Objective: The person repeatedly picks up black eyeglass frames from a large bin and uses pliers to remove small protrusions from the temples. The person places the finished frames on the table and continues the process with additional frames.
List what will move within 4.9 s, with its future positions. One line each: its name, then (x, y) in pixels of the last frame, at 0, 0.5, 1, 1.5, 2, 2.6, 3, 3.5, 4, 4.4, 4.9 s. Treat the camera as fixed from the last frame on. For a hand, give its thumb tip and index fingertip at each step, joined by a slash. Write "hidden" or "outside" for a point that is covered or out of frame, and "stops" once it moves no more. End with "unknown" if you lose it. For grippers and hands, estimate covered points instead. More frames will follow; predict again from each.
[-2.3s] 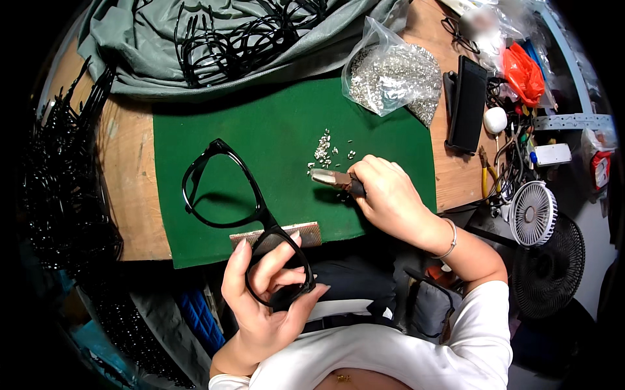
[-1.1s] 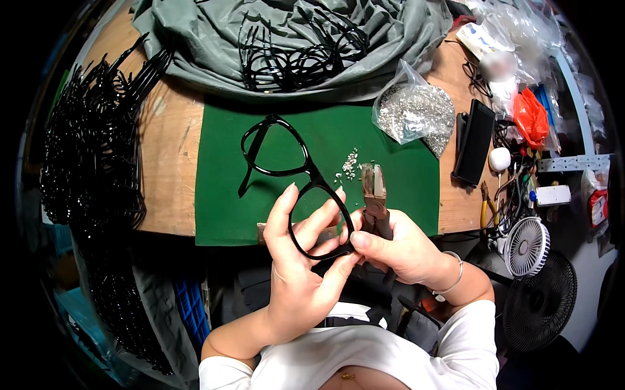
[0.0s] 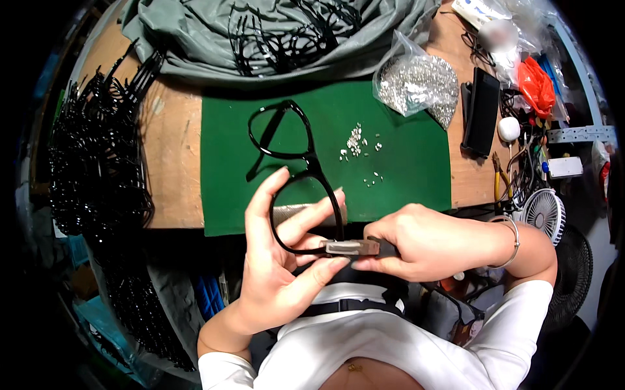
metal pliers with dark handles: (367, 249) (371, 236) (377, 170) (377, 185) (372, 177) (367, 185) (397, 199) (371, 247) (395, 164) (404, 174) (416, 189)
black eyeglass frame: (312, 164) (319, 163) (315, 216) (337, 231) (351, 232) (346, 249) (337, 259) (345, 269) (351, 255) (228, 165) (213, 189)
left hand: (339, 257)/(279, 171) (343, 247)/(290, 169) (334, 270)/(297, 222) (343, 254)/(331, 232) (358, 261)/(343, 211) (352, 280)/(335, 223) (337, 290)/(333, 240) (338, 290)/(340, 251) (345, 283)/(346, 241) (232, 180)/(227, 155) (259, 28)/(256, 41)
right hand: (361, 267)/(382, 254) (371, 262)/(381, 260) (383, 191)/(385, 180) (364, 206)/(368, 197) (348, 203)/(351, 211) (346, 214)/(351, 220) (377, 234)/(379, 232) (366, 265)/(386, 253) (389, 190)/(393, 179) (401, 193)/(393, 174) (395, 189)/(398, 187)

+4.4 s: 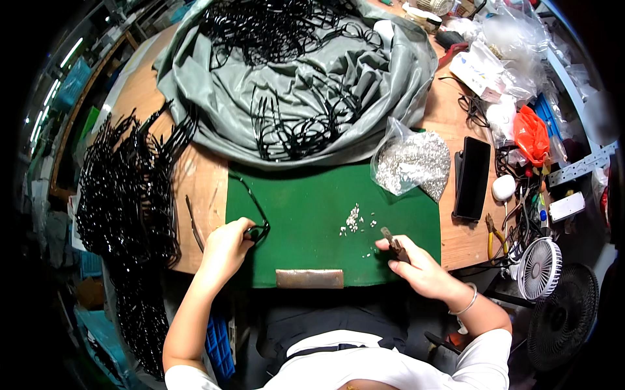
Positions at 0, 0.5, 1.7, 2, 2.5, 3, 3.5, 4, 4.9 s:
metal pliers with dark handles: (395, 246) (406, 258) (401, 269) (398, 254) (384, 258) (376, 306) (380, 291) (381, 231) (379, 258)
black eyeglass frame: (252, 230) (239, 247) stops
black eyeglass frame: hidden hidden (340, 236) (338, 234) (346, 234) (336, 240) (334, 238) (336, 274) (349, 287)
left hand: (254, 242)/(252, 221) (281, 116)/(279, 125) (366, 293)/(319, 242) (368, 289)/(323, 245) (365, 301)/(324, 240) (351, 310)/(313, 243) (353, 306)/(312, 241) (343, 319)/(313, 270) (350, 308)/(340, 273)
right hand: (392, 262)/(386, 246) (387, 258)/(391, 256) (375, 283)/(378, 278) (371, 277)/(374, 273) (363, 289)/(363, 288) (371, 323)/(375, 315) (372, 309)/(376, 302) (389, 252)/(390, 241) (349, 273)/(353, 270)

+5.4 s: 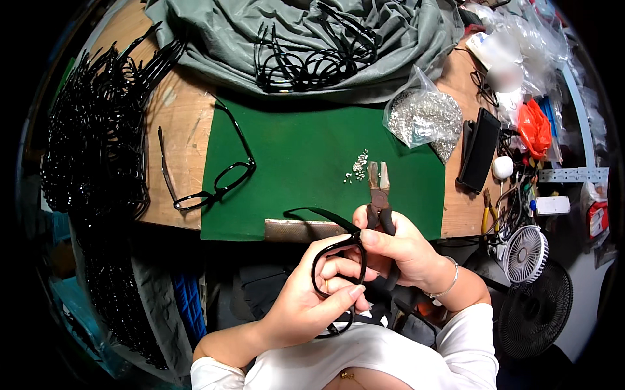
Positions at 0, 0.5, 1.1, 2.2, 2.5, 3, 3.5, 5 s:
metal pliers with dark handles: (380, 202) (381, 202) (395, 209) (393, 216) (409, 217) (401, 215) (412, 228) (420, 225)
black eyeglass frame: (357, 265) (354, 264) (346, 271) (347, 271) (298, 257) (230, 172) (206, 195) (206, 195)
left hand: (353, 289)/(349, 237) (350, 292)/(346, 240) (339, 300)/(335, 245) (342, 293)/(340, 244) (309, 272)/(304, 229) (238, 187)/(235, 162) (308, 43)/(304, 53) (377, 263)/(331, 189)
right hand: (361, 228)/(359, 234) (357, 238)/(358, 233) (367, 246)/(363, 234) (386, 236)/(388, 224) (391, 224)/(395, 219) (384, 222)/(391, 217) (389, 224)/(395, 222) (389, 239)/(394, 229)

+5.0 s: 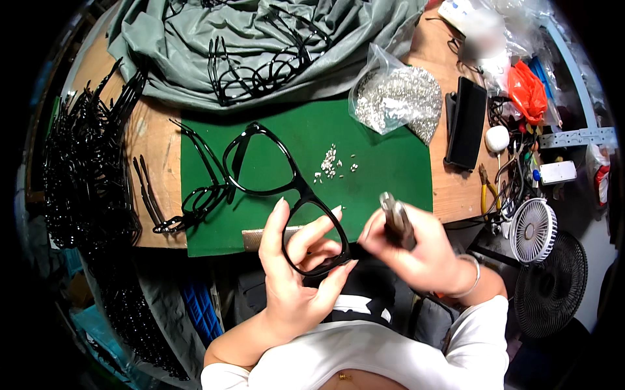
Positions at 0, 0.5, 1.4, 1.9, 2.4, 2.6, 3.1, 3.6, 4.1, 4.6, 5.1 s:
metal pliers with dark handles: (398, 222) (378, 211) (372, 270) (360, 268) (366, 208) (348, 200) (354, 219) (360, 192) (334, 170) (321, 183) (344, 206)
black eyeglass frame: (302, 188) (316, 180) (305, 190) (314, 190) (308, 251) (315, 259) (325, 247) (330, 248) (314, 257) (314, 257) (310, 248)
left hand: (351, 269)/(278, 202) (353, 260)/(292, 191) (334, 285)/(269, 194) (339, 278)/(281, 195) (326, 309)/(289, 253) (325, 311)/(295, 248) (333, 277)/(310, 235) (335, 275)/(319, 228) (320, 284)/(302, 239) (317, 285)/(300, 239) (327, 272)/(298, 232)
right hand: (364, 241)/(369, 229) (350, 248)/(346, 239) (367, 292)/(360, 277) (358, 290)/(373, 273) (366, 224)/(371, 213) (356, 212)/(359, 202) (327, 239)/(332, 230) (330, 220)/(336, 225) (343, 186)/(344, 175) (335, 195)/(337, 182) (307, 232)/(315, 227)

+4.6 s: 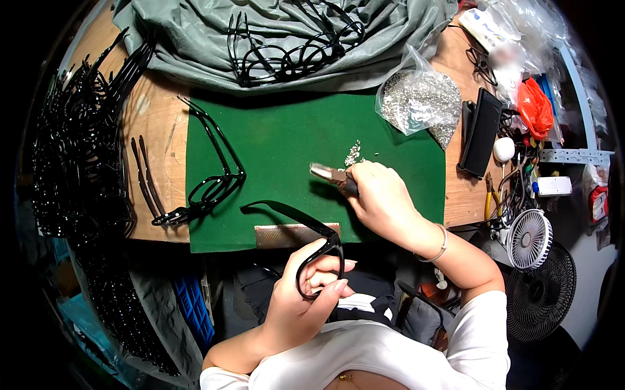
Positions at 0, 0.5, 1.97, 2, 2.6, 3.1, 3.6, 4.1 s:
metal pliers with dark handles: (339, 178) (377, 206) (372, 270) (371, 273) (367, 262) (396, 207) (401, 185) (411, 211)
black eyeglass frame: (338, 256) (336, 252) (327, 289) (327, 287) (346, 290) (298, 267) (194, 196) hidden
left hand: (339, 286)/(323, 238) (350, 272)/(324, 231) (323, 319)/(321, 271) (323, 319)/(323, 273) (338, 311)/(336, 270) (315, 274)/(314, 239) (212, 199)/(197, 181) (259, 54)/(252, 57)
right hand: (352, 191)/(356, 179) (338, 232)/(343, 226) (369, 291)/(369, 275) (367, 295)/(369, 278) (365, 288)/(382, 274) (383, 218)/(382, 210) (390, 199)/(390, 200) (391, 215)/(393, 214)

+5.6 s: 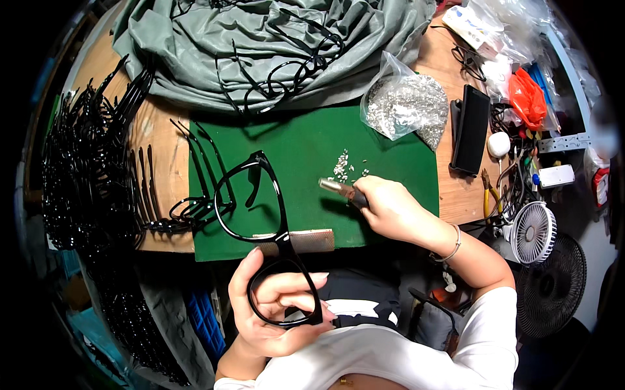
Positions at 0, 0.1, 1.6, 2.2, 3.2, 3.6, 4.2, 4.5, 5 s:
metal pliers with dark handles: (349, 192) (345, 198) (373, 263) (360, 258) (340, 219) (336, 187) (352, 219) (352, 194) (363, 266)
black eyeglass frame: (284, 245) (290, 236) (308, 189) (305, 179) (291, 264) (303, 270) (328, 250) (335, 253) (324, 284)
left hand: (332, 316)/(253, 244) (336, 311)/(257, 240) (343, 282)/(274, 193) (338, 266)/(274, 186) (314, 326)/(262, 260) (297, 297)/(305, 296) (336, 273)/(313, 234) (341, 281)/(323, 238) (320, 312)/(317, 266)
right hand: (361, 207)/(361, 197) (359, 207)/(360, 197) (371, 289)/(366, 275) (359, 280)/(369, 260) (352, 221)/(345, 191) (343, 199)/(344, 188) (335, 239)/(338, 221) (330, 231)/(333, 230) (357, 285)/(360, 276)

